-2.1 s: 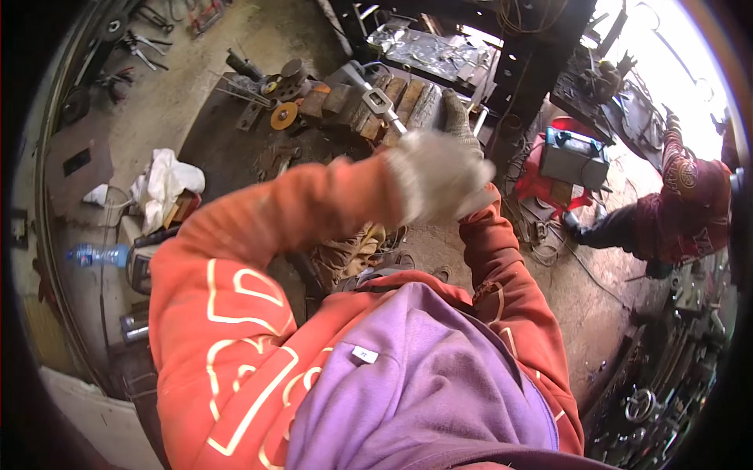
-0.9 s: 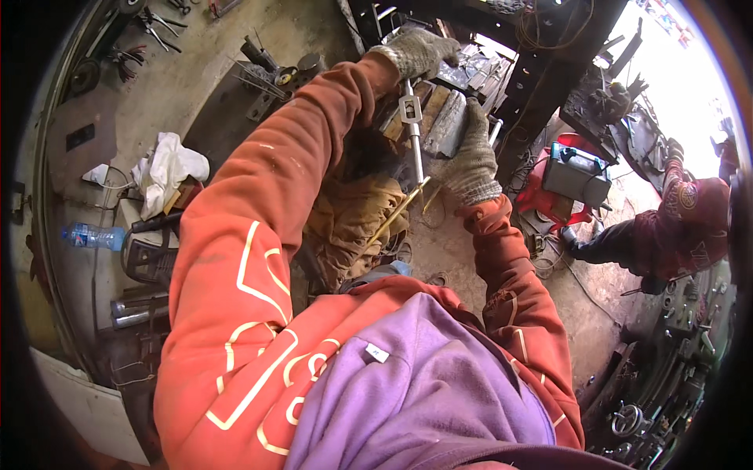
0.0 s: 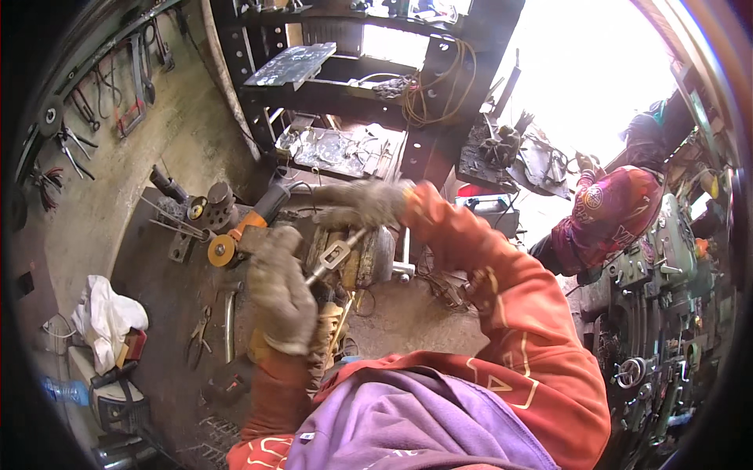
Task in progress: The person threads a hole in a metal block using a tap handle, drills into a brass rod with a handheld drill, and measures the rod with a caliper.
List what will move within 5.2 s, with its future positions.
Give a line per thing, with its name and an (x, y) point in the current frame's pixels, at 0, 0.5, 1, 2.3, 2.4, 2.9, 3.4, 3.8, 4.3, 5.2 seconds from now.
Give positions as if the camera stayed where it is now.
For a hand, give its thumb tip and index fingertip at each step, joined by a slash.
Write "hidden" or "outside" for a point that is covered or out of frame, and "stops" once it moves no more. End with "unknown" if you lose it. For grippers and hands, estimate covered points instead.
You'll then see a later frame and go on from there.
silver tap wrench: (334, 255) (352, 241) (341, 260) (345, 249) (341, 253) (347, 247) (353, 240) (329, 263) stops
left hand: (296, 257)/(296, 228) (305, 199)/(328, 179) (300, 187)/(318, 198) (343, 271)/(339, 246) (311, 253)/(305, 229) (433, 247)/(435, 239) (378, 296)/(388, 274) (302, 210)/(310, 202) (466, 257)/(473, 239) (388, 200)/(385, 193)
right hand: (322, 230)/(311, 197) (304, 334)/(300, 240) (387, 252)/(358, 226) (379, 248)/(371, 214) (376, 261)/(371, 223) (379, 235)/(362, 221) (345, 289)/(379, 219) (345, 289)/(381, 224) (350, 278)/(360, 222) (284, 377)/(250, 332)

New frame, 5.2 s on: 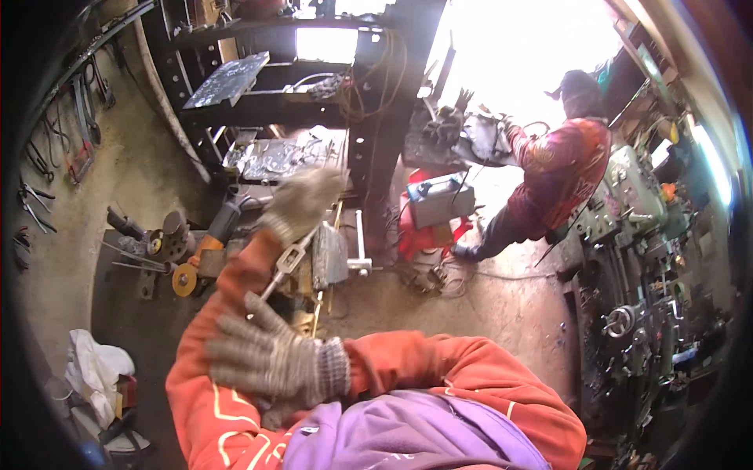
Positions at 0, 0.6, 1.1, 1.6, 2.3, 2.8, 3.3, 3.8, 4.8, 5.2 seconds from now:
silver tap wrench: (291, 258) (294, 249) (293, 253) (299, 242) (260, 249) (278, 252) (294, 255) (290, 258) (297, 245) (309, 243)
left hand: (336, 192)/(334, 186) (381, 261)/(376, 248) (236, 203)/(235, 195) (404, 267)/(399, 261) (361, 258)/(356, 256) (357, 243)/(346, 235) (297, 222)/(295, 200) (291, 317)/(289, 318) (292, 228)/(279, 218) (337, 322)/(332, 306)
right hand: (264, 382)/(223, 341) (311, 268)/(315, 233) (311, 292)/(338, 210) (315, 286)/(327, 223) (311, 283)/(325, 217) (309, 282)/(331, 215) (313, 281)/(343, 208) (308, 283)/(337, 209) (336, 246)/(313, 222) (311, 285)/(339, 209)

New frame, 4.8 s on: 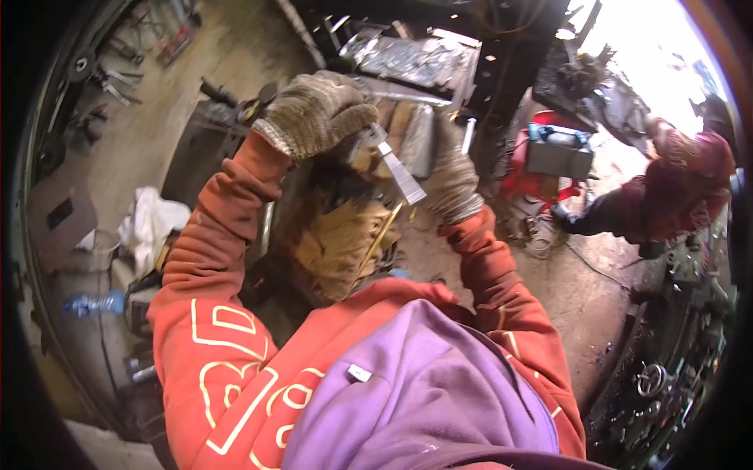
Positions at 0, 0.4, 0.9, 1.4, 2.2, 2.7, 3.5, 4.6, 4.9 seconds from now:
silver tap wrench: (375, 137) (381, 129) (375, 136) (389, 131) (415, 123) (403, 143) (386, 173) (389, 144) (376, 129)
left hand: (372, 117)/(362, 106) (389, 226)/(389, 206) (376, 150)/(363, 118) (456, 193)/(455, 159) (380, 155)/(398, 144) (407, 129)/(433, 116) (380, 150)/(404, 143) (368, 139)/(381, 141) (358, 161)/(391, 147)
right hand: (418, 147)/(403, 122) (383, 186)/(433, 113) (383, 185)/(436, 118) (386, 183)/(441, 109) (368, 205)/(382, 161) (348, 179)/(355, 139) (341, 189)/(351, 146) (349, 187)/(357, 157) (344, 190)/(351, 152)

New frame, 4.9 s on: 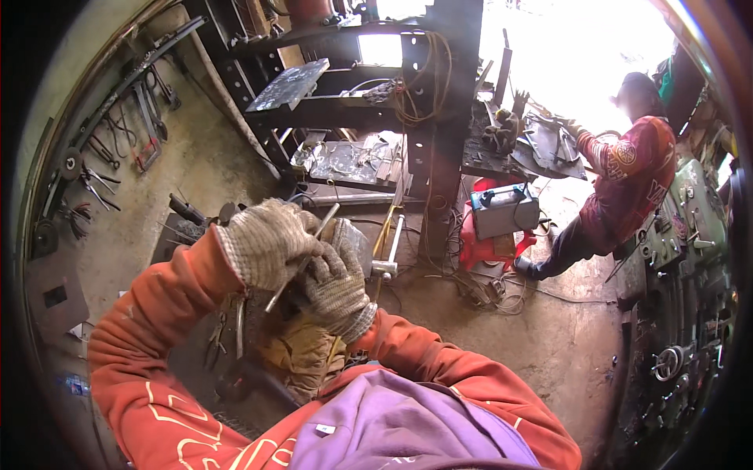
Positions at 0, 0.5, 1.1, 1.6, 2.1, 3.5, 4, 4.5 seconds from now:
silver tap wrench: (308, 244) (299, 247) (307, 242) (315, 246) (324, 250) (310, 238) (329, 252) (303, 246)
left hand: (297, 274)/(323, 257) (282, 272)/(270, 258) (308, 204)/(304, 195) (313, 282)/(335, 266) (322, 237)/(340, 232) (287, 253)/(293, 233) (307, 264)/(318, 243) (285, 248)/(296, 246)
right hand: (297, 297)/(295, 264) (300, 299)/(296, 271) (309, 288)/(304, 260) (316, 288)/(311, 256) (307, 289)/(304, 265) (308, 298)/(308, 279) (313, 280)/(310, 271) (301, 294)/(295, 272)

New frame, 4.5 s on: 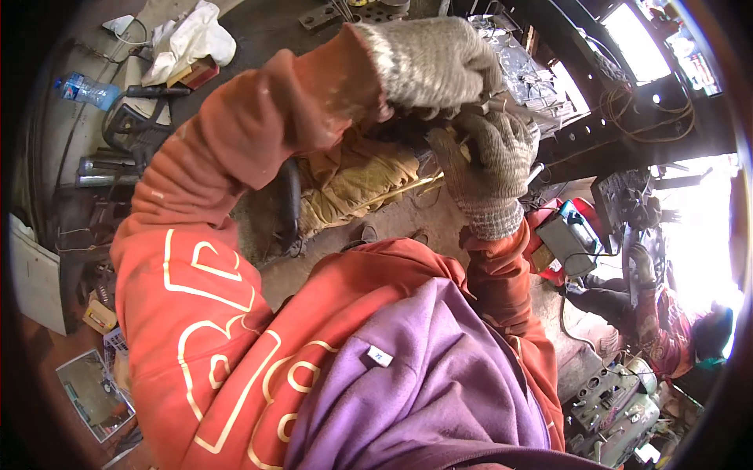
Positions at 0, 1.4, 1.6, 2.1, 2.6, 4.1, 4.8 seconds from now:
silver tap wrench: (485, 103) (313, 151) stops
brass rod frame: (400, 192) (383, 196) (340, 246) (405, 237) (366, 279) (469, 264) (472, 264)
steel vise handle: (534, 173) (531, 201) (490, 207) (515, 200) stops
left hand: (477, 88)/(481, 96) (434, 182)/(424, 178) (411, 193)/(403, 193) (368, 256)/(363, 259) (314, 300)/(324, 300) (389, 278)/(388, 275) (373, 283)/(371, 282)
right hand: (436, 139)/(457, 117) (456, 258)/(459, 202) (412, 249)/(416, 230) (434, 225)/(439, 229) (375, 228)/(380, 229) (488, 247)/(496, 248) (517, 271)/(515, 268)

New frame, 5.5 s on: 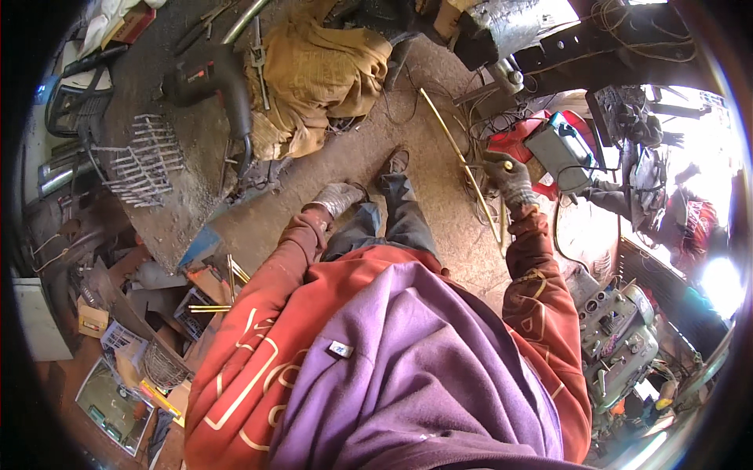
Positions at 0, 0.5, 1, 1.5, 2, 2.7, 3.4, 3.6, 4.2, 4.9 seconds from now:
brass rod frame: (467, 166) (434, 121) (412, 99) (397, 94) (412, 73) (432, 30) (427, 29) (433, 25) stops
steel vise handle: (514, 80) (514, 80) (514, 80) (514, 80) (514, 80) (503, 120) (455, 119) (455, 119) (455, 119) (550, 64)
left hand: (362, 193)/(359, 189) (363, 194)/(363, 193) (379, 185)/(375, 180) (393, 121)/(391, 118) (378, 97)/(385, 103) (404, 49)/(410, 61) (397, 42)/(408, 56) (401, 43)/(407, 55) (408, 47)/(405, 56) (411, 49)/(409, 60)
right hand: (486, 161)/(486, 153) (454, 112)/(458, 110) (428, 93)/(436, 87) (392, 108)/(409, 78) (450, 123)/(447, 120) (475, 143)/(476, 110) outside outside (503, 77)/(516, 62) (559, 61)/(570, 48)

